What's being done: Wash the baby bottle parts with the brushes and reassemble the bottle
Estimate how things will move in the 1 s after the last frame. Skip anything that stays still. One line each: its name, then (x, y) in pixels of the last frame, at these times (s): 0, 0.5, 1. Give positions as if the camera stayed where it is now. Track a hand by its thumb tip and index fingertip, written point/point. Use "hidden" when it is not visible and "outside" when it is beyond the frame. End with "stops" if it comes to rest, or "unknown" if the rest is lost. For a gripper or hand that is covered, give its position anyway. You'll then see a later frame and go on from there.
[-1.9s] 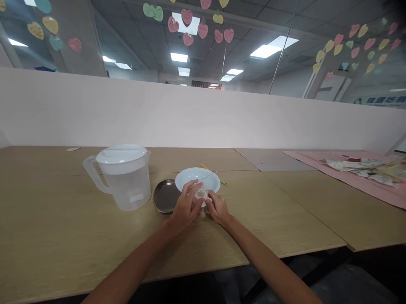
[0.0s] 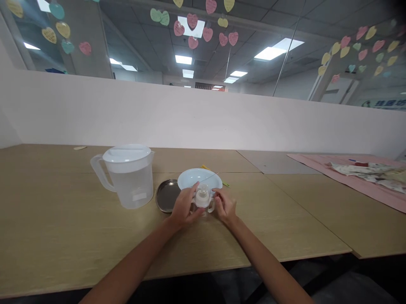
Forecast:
left hand: (203, 208)/(198, 183) (209, 211)/(202, 185) (211, 214)/(202, 186)
right hand: (216, 198)/(212, 192) (208, 202)/(210, 196) (209, 203)/(212, 202)

